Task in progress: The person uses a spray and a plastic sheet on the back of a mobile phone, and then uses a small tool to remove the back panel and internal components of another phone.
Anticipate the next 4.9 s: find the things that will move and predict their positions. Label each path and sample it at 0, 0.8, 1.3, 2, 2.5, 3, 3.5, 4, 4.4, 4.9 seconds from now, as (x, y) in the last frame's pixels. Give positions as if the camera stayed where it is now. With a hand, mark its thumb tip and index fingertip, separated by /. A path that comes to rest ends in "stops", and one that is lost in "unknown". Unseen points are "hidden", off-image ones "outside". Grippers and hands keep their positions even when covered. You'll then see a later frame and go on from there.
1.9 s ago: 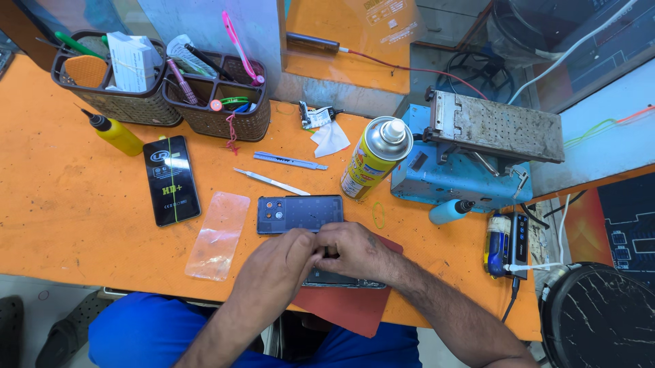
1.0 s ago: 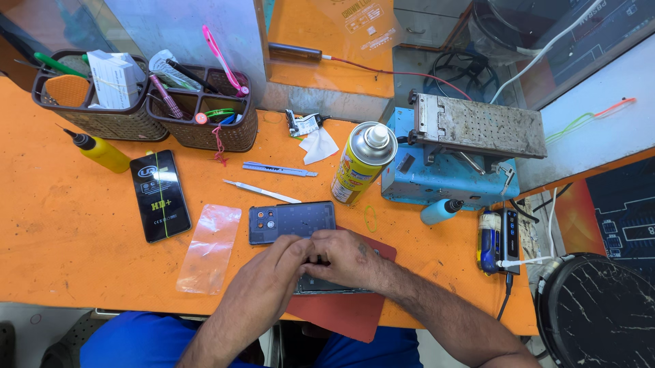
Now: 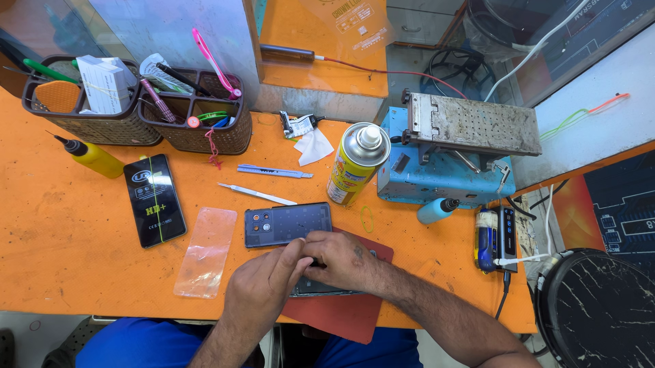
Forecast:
left hand: (309, 263)/(300, 235) (298, 265)/(296, 239) (297, 273)/(304, 241) (299, 266)/(295, 236) (293, 265)/(284, 235) (290, 265)/(285, 235) (295, 266)/(294, 235) (292, 274)/(304, 243) (298, 265)/(297, 236) (292, 276)/(308, 247)
right hand: (300, 272)/(304, 259) (302, 272)/(306, 262) (301, 274)/(305, 263) (300, 272)/(307, 263) (300, 273)/(308, 263) (315, 234)/(315, 230) (311, 228)/(308, 222) (308, 231)/(305, 221) (312, 230)/(309, 218) (305, 271)/(304, 254)

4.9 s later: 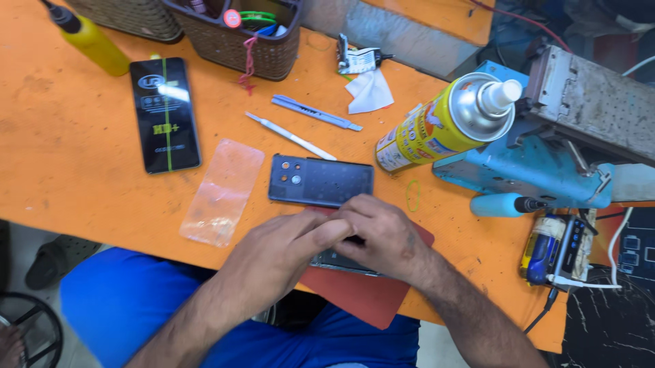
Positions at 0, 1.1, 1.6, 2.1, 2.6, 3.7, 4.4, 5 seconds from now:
clear plastic sheet: (222, 192) (222, 192) (222, 192) (222, 192) (222, 192) (222, 192) (300, 154) (286, 129)
left hand: (320, 252)/(351, 226) (320, 245)/(330, 212) (316, 243)/(334, 212) (312, 241)/(330, 208) (328, 236)/(320, 204) (319, 266)/(350, 241) (326, 275)/(356, 259) (318, 255)/(343, 226)
right hand: (331, 243)/(335, 225) (325, 253)/(328, 234) (329, 249)/(329, 230) (328, 246)/(328, 223) (328, 235)/(329, 221) (339, 224)/(338, 213) (336, 209)/(339, 198) (348, 196)/(343, 178)

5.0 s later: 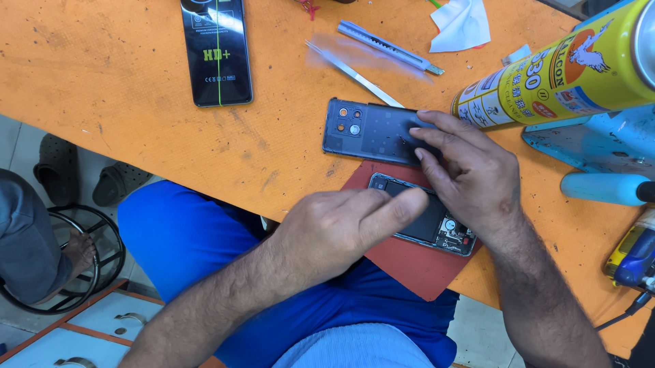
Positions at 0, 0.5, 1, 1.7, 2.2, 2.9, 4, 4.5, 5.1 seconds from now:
left hand: (380, 223)/(418, 194) (395, 233)/(411, 221) (398, 234)/(419, 211) (379, 230)/(422, 208) (384, 225)/(422, 198) (386, 211)/(396, 164) (382, 222)/(395, 203) (374, 222)/(392, 199) (379, 224)/(404, 198)
right hand: (418, 156)/(416, 132) (392, 216)/(391, 187) (392, 216)/(397, 194) (391, 216)/(394, 193) (393, 215)/(396, 197) (396, 188)/(400, 175) (416, 155)/(415, 138) (390, 205)/(391, 187) (388, 210)/(388, 188)

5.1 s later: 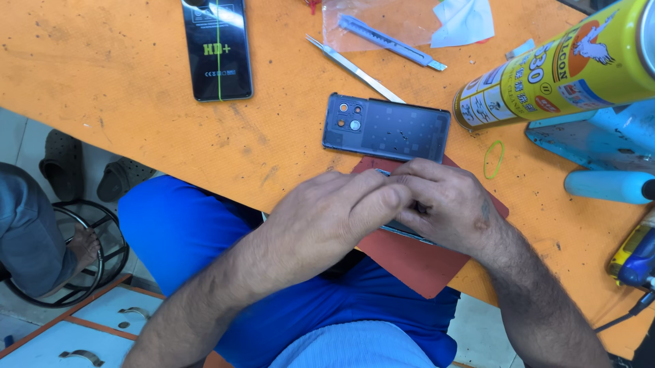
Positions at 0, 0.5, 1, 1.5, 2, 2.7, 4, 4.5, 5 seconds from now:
left hand: (380, 220)/(405, 193) (379, 211)/(414, 168) (371, 217)/(409, 198) (376, 214)/(411, 186) (372, 191)/(386, 145) (362, 184)/(369, 134) (362, 177)/(357, 123) (379, 211)/(393, 167) (376, 210)/(398, 171)
right hand: (389, 206)/(389, 184) (389, 207)/(389, 187) (388, 208)/(388, 187) (389, 209)/(389, 189) (377, 216)/(372, 201) (374, 219)/(372, 199) (400, 233)/(419, 186) (403, 238)/(387, 182) (392, 222)/(396, 180)

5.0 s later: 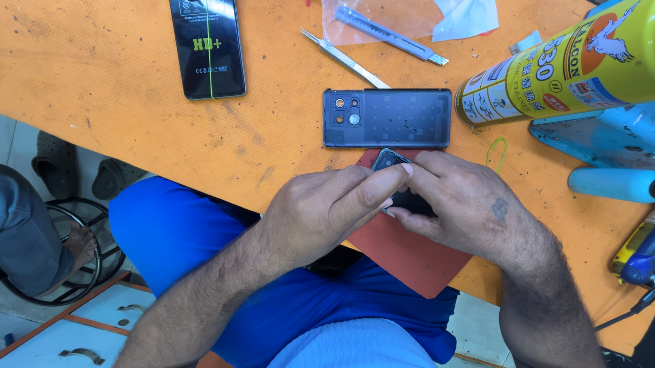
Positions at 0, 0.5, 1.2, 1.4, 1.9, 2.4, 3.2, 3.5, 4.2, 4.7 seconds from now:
left hand: (379, 209)/(403, 170) (372, 218)/(415, 183) (379, 223)/(416, 202) (373, 213)/(418, 188) (376, 221)/(426, 199) (383, 220)/(430, 203) (383, 217)/(416, 198) (376, 215)/(412, 191) (372, 187)/(367, 143) (368, 185)/(364, 138)
right hand: (395, 221)/(399, 178) (401, 219)/(404, 187) (400, 220)/(406, 191) (405, 219)/(407, 189) (404, 214)/(405, 181) (395, 208)/(393, 174) (394, 205)/(396, 187) (394, 206)/(393, 185) (384, 215)/(380, 203) (377, 212)/(381, 200)

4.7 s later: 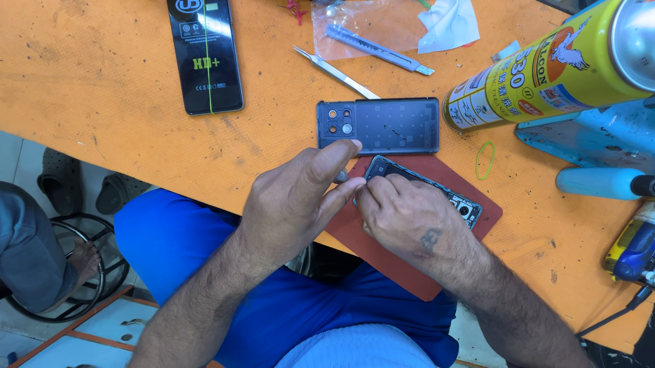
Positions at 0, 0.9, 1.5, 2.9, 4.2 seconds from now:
left hand: (360, 186)/(352, 140) (371, 204)/(377, 158) (365, 218)/(399, 187) (366, 217)/(383, 192) (367, 213)/(389, 184)
right hand: (374, 214)/(377, 202) (416, 137)/(422, 133) (393, 201)/(395, 186) (383, 205)/(387, 186) (382, 206)/(379, 184)

